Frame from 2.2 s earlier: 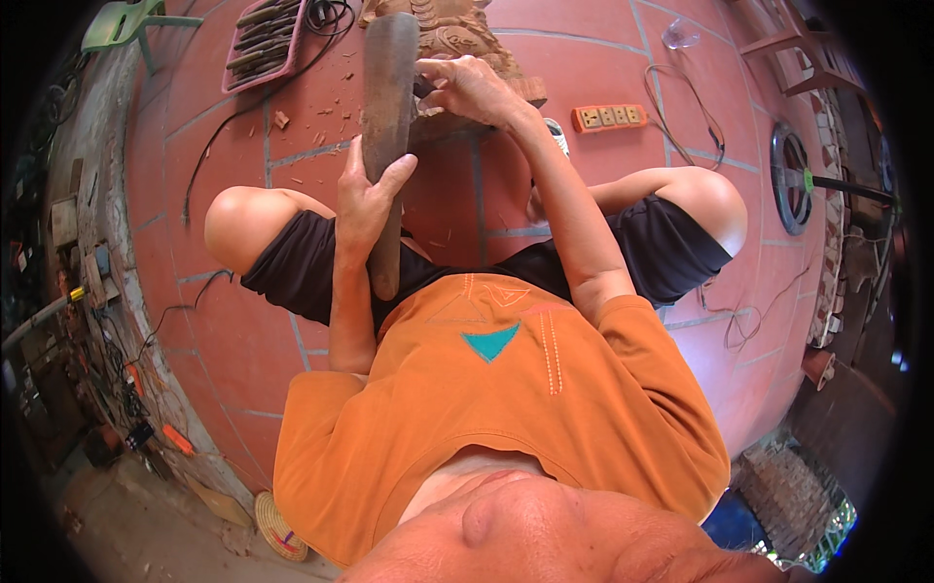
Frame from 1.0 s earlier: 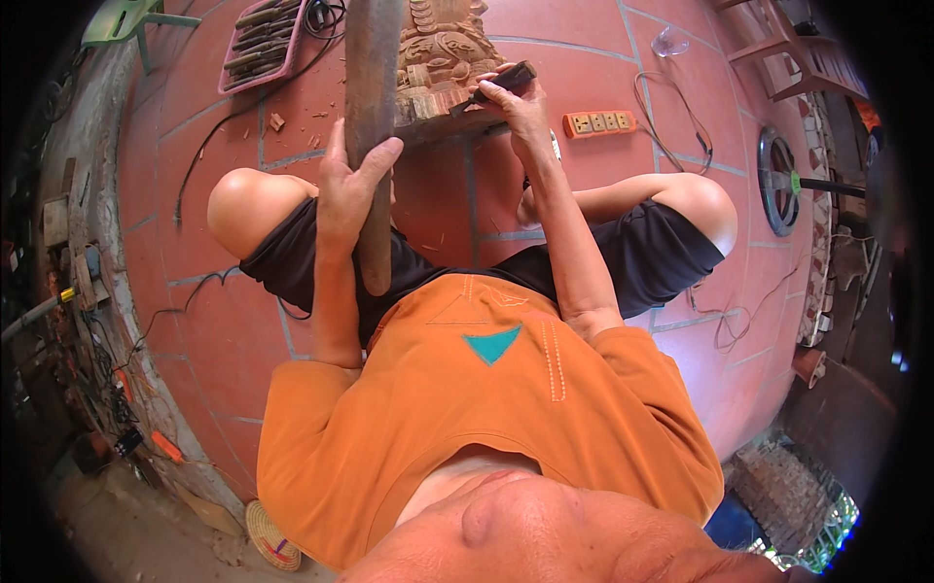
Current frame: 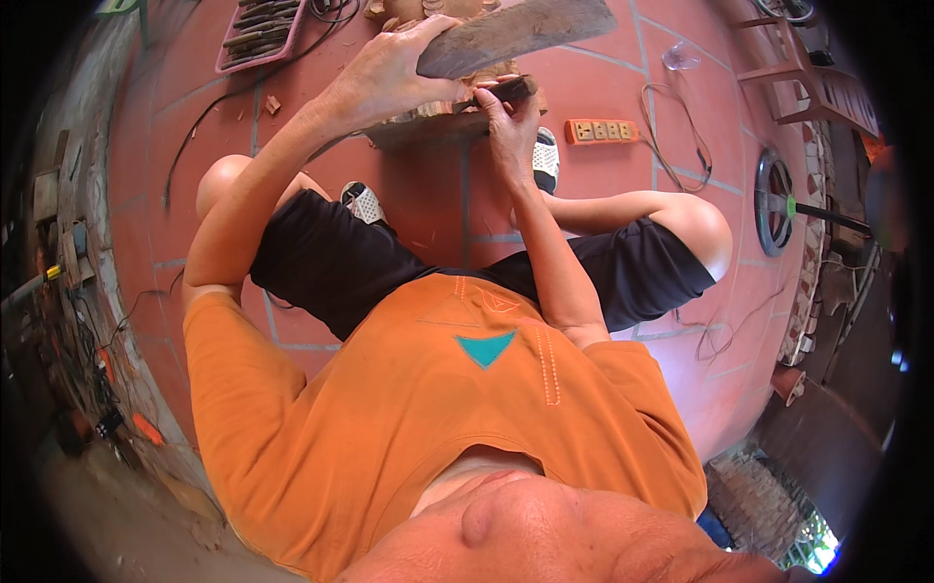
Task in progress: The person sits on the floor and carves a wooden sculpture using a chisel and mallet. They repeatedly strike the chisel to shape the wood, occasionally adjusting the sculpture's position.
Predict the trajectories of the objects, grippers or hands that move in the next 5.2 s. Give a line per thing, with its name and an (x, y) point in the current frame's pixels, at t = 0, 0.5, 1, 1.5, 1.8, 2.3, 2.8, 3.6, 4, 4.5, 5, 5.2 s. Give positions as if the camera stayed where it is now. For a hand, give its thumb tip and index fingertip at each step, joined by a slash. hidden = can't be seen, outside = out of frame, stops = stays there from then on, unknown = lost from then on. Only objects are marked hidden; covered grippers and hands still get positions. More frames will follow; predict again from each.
long wooden mallet: (460, 51) (480, 36) (462, 69) (463, 72) (486, 57) (481, 74) (462, 48) (476, 57) (471, 65) (473, 51) (484, 48) (473, 54)
left hand: (463, 93)/(461, 21) (468, 74)/(467, 18) (461, 94)/(496, 31) (453, 94)/(489, 41) (479, 93)/(509, 29) (484, 96)/(519, 39) (463, 75)/(489, 11) (470, 89)/(508, 16) (468, 87)/(503, 28) (472, 81)/(508, 18) (487, 85)/(517, 7) (462, 80)/(494, 23)

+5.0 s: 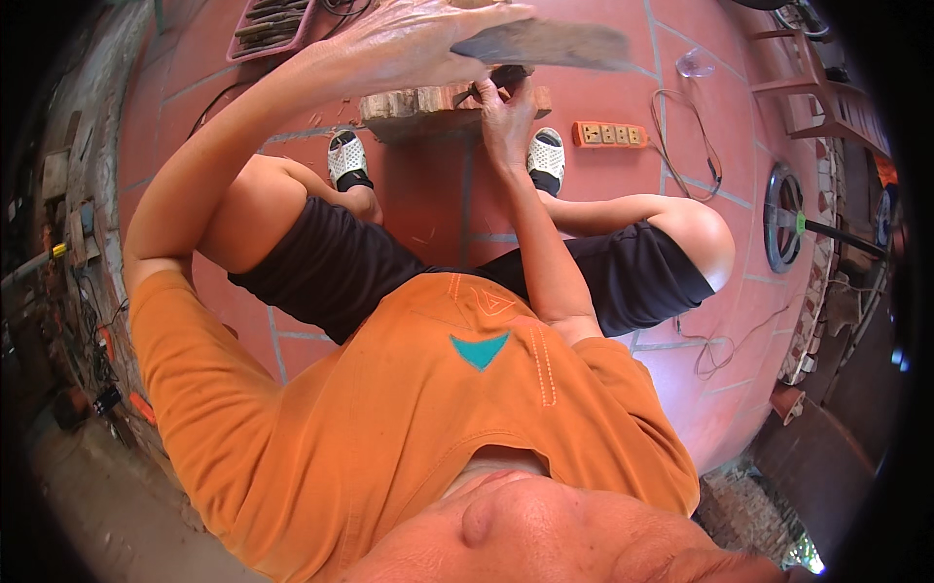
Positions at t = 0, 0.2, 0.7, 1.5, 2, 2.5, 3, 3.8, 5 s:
long wooden mallet: (482, 44) (472, 49) (472, 56) (464, 36) (464, 31) (470, 61) (469, 55) (464, 43) (444, 25)
dark-handled chisel: (499, 79) (497, 80) (494, 84) (510, 82) (504, 80) (495, 86) (499, 85) (504, 88) (511, 100)
left hand: (483, 81)/(518, 2) (460, 76)/(495, 19) (472, 75)/(517, 24) (457, 62)/(491, 4) (456, 60)/outside (463, 83)/(502, 21) (460, 81)/(487, 31) (466, 77)/(499, 7) (435, 55)/outside
right hand: (477, 74)/(494, 66) (478, 73)/(490, 68) (478, 71)/(492, 66) (498, 75)/(503, 72) (485, 75)/(497, 67) (474, 80)/(488, 73) (480, 81)/(491, 72) (486, 84)/(496, 80) (501, 89)/(509, 89)

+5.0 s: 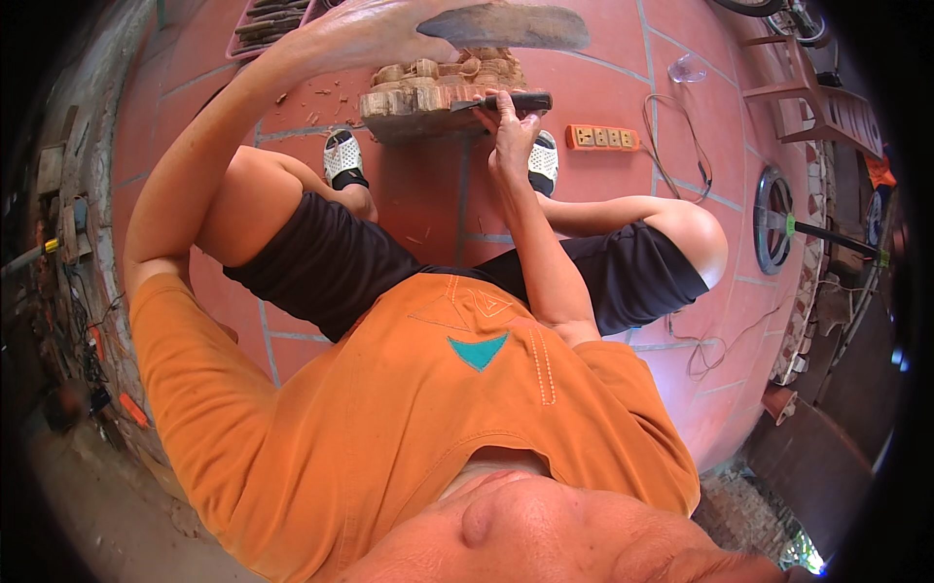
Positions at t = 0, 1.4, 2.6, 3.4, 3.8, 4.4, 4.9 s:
long wooden mallet: (452, 25) (441, 34) (448, 39) (461, 43) (471, 55) (490, 41) (463, 29)
dark-handled chisel: (509, 102) (487, 88) (504, 82) (495, 83) (494, 83) (500, 76) (506, 79)
left hand: (443, 53)/outside (440, 62)/(468, 3) (459, 68)/(487, 9) (469, 70)/(493, 10) (467, 77)/(502, 22) (486, 64)/(520, 14) (457, 53)/(492, 2)
right hand: (501, 91)/(508, 91) (466, 89)/(481, 82) (486, 76)/(501, 69) (476, 80)/(489, 73) (475, 73)/(490, 66) (478, 71)/(488, 66) (492, 72)/(502, 69)

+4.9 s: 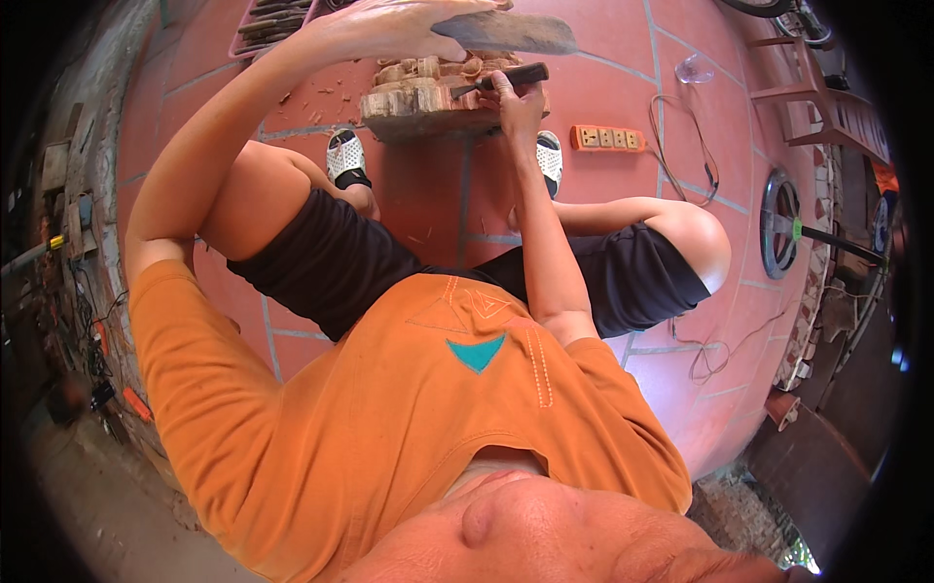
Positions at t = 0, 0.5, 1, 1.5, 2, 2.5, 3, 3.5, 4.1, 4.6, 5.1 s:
long wooden mallet: (460, 29) (472, 25) (467, 32) (474, 45) (471, 32) (448, 16) (457, 25) (477, 31) (439, 23) (467, 41) (467, 52)
left hand: (453, 54)/(488, 1) (473, 53)/outside (464, 56)/outside (463, 70)/(499, 19) (467, 55)/(501, 3) (449, 42)/outside (462, 58)/outside (475, 65)/(502, 8) (435, 52)/outside (466, 74)/(501, 8) (466, 76)/(495, 29)

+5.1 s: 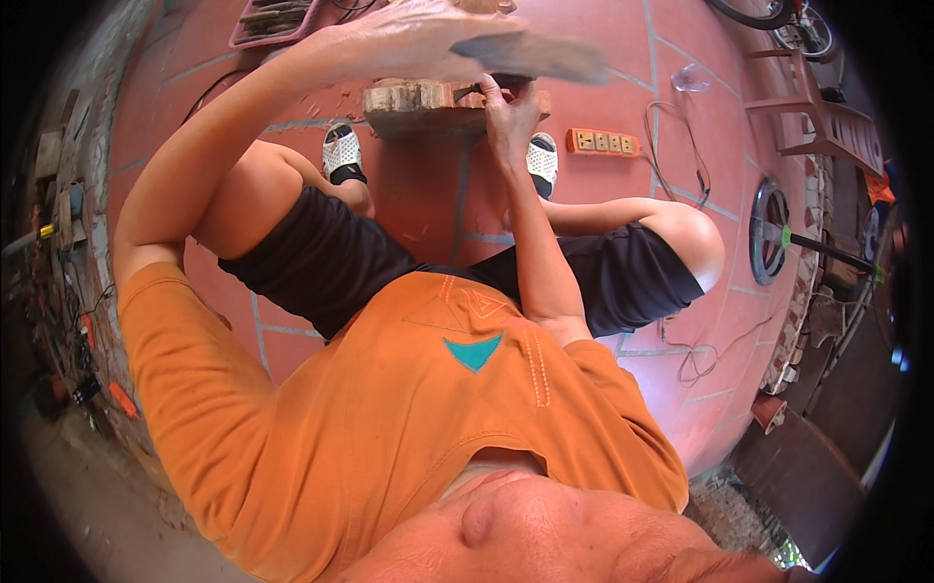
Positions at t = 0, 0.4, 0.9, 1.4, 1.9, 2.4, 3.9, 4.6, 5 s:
long wooden mallet: (479, 50) (454, 34) (445, 28) (419, 32) (418, 24) outside (366, 127) (332, 113) (358, 130)
dark-handled chisel: (499, 82) (511, 86) (504, 92) (512, 88) (526, 92) (516, 5) (399, 58) stops
left hand: (477, 73)/(507, 29) (447, 61)/(487, 7) (440, 55)/(471, 3) (413, 57)/(445, 2) (419, 61)/outside (355, 39)/outside (390, 129)/(374, 121) (365, 121)/(346, 106) (371, 122)/(367, 124)
right hand: (485, 76)/(500, 73) (504, 77)/(508, 78) (497, 83)/(503, 85) (503, 79)/(509, 81) (523, 89)/(529, 92) (478, 16)/outside (410, 83)/(388, 41) (413, 87)/(390, 47) (408, 85)/(392, 48)

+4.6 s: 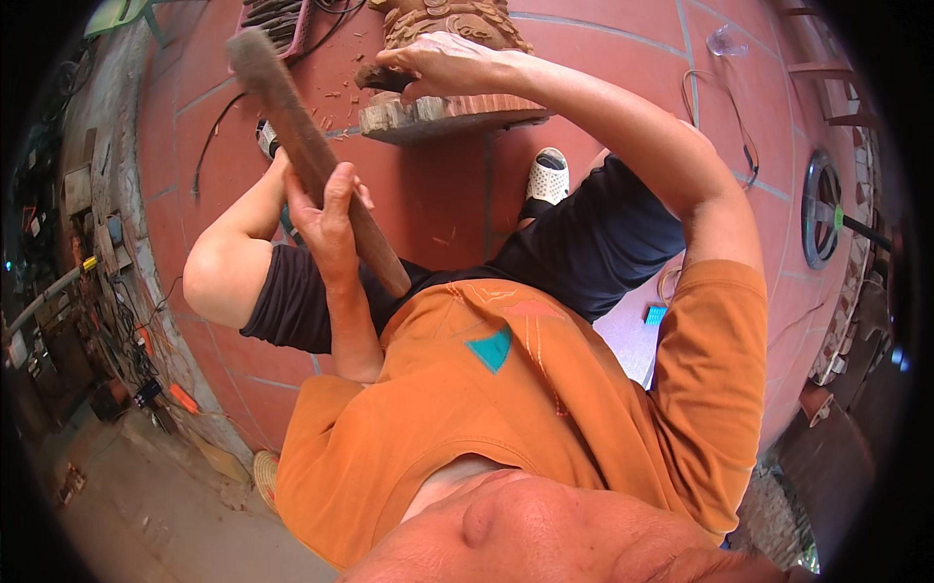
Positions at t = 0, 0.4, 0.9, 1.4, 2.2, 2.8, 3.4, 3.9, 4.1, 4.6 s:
long wooden mallet: (317, 160) (350, 168) (347, 168) (338, 167) (349, 177) (350, 174) (335, 176) (342, 176) (351, 173) (342, 170)
dark-handled chisel: (387, 77) (386, 76) (384, 77) (389, 82) (391, 63) (390, 79) (390, 92) (411, 53) (404, 72) (402, 92)
left hand: (350, 164)/(331, 148) (360, 159)/(360, 157) (363, 164)/(357, 155) (364, 168)/(349, 152) (364, 169)/(358, 158) (369, 175)/(356, 154) (359, 173)/(344, 159) (363, 175)/(351, 165) (374, 176)/(361, 162) (375, 178)/(356, 159)
right hand: (408, 101)/(375, 61) (403, 99)/(379, 61) (400, 103)/(380, 64) (404, 106)/(378, 69) (403, 91)/(386, 57) (402, 103)/(384, 69) (408, 113)/(380, 76) (415, 86)/(413, 53) (415, 101)/(403, 70) (415, 113)/(382, 75)

